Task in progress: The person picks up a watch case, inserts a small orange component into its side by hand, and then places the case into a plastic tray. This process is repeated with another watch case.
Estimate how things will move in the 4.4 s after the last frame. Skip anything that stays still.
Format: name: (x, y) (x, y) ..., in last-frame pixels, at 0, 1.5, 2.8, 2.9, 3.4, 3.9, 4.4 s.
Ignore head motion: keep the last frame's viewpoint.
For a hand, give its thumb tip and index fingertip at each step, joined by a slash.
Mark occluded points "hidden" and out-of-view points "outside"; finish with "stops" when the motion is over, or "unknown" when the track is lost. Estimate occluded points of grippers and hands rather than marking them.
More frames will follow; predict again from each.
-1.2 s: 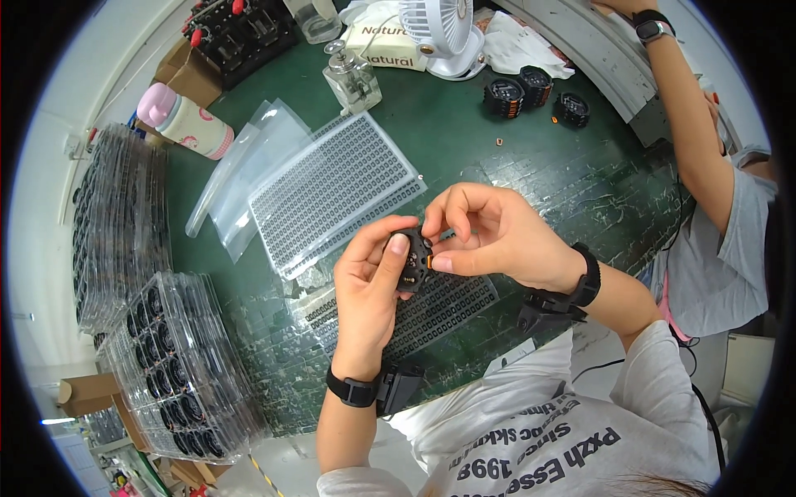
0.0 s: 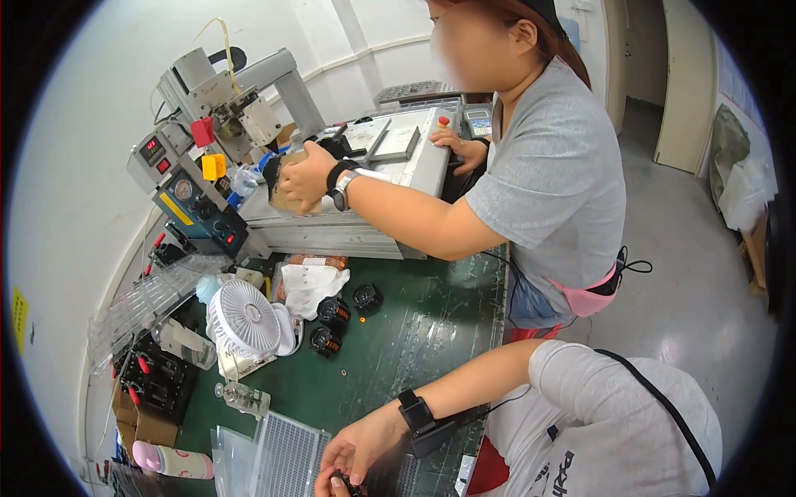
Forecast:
right hand: (357, 480)/(326, 476) (349, 470)/(338, 472) (344, 462)/(342, 471) stops

